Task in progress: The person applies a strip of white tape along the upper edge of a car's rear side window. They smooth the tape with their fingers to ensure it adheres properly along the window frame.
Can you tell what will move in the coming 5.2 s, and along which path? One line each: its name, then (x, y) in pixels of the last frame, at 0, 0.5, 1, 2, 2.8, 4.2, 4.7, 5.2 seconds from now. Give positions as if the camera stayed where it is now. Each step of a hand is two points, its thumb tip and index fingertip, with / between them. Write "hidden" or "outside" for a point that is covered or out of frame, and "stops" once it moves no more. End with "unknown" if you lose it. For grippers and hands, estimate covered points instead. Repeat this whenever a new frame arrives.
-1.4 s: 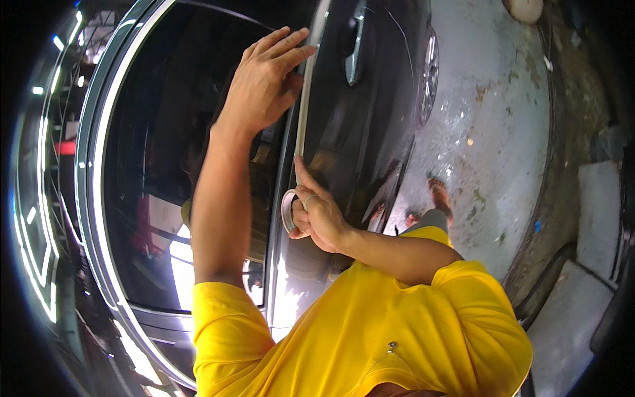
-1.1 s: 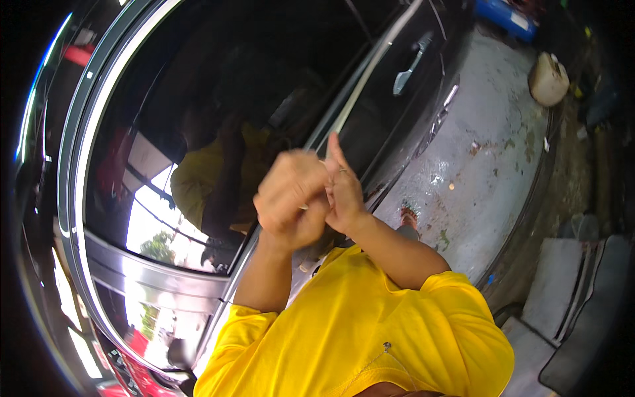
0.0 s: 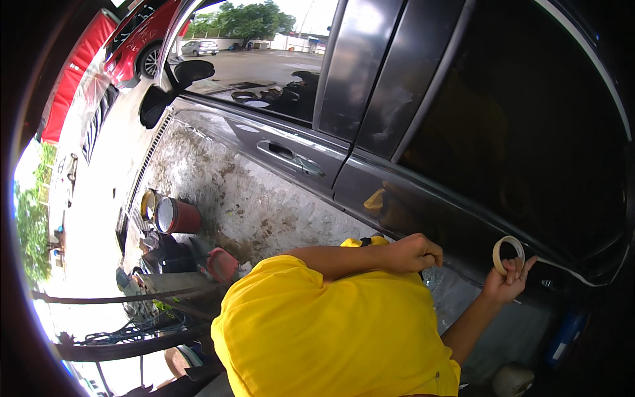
roll of white masking tape: (509, 256) (511, 256) (513, 253) (503, 255) (501, 254) (493, 234) (498, 238) (497, 233)
left hand: (431, 261)/(436, 266) (431, 274)/(442, 271) (366, 232)/(366, 247) (352, 239)/(353, 240) (388, 244)/(391, 241) (432, 276)/(437, 276) (482, 235)/(493, 229) (593, 258)/(595, 275)
right hand: (522, 264)/(535, 253) (522, 264)/(536, 255) (523, 263)/(538, 252) (523, 265)/(533, 254) (521, 266)/(534, 256) (515, 250)/(525, 241) (517, 251)/(528, 243) (513, 239)/(523, 229)

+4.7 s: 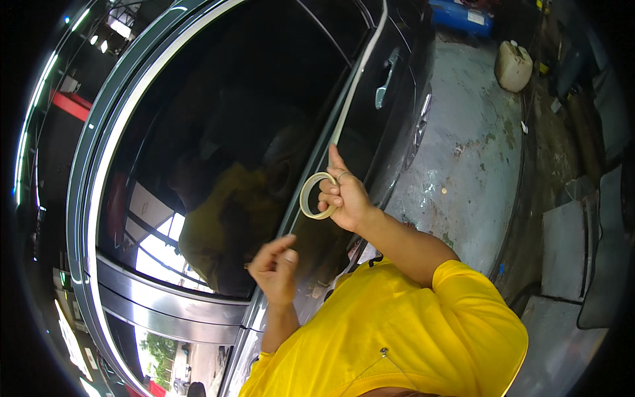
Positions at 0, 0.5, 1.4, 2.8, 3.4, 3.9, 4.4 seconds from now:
roll of white masking tape: (319, 196) (308, 204) (303, 199) (301, 203) stops
left hand: (292, 248)/(288, 234) (323, 60)/(346, 44) (317, 82)/(345, 84) (314, 87)/(340, 87) (308, 97)/(336, 96) (306, 103)/(331, 103) (303, 108)/(330, 108)
right hand: (331, 170)/(329, 147) (316, 181)/(313, 159) (312, 182)/(308, 161) (309, 182)/(302, 160) (310, 181)/(304, 158) stops

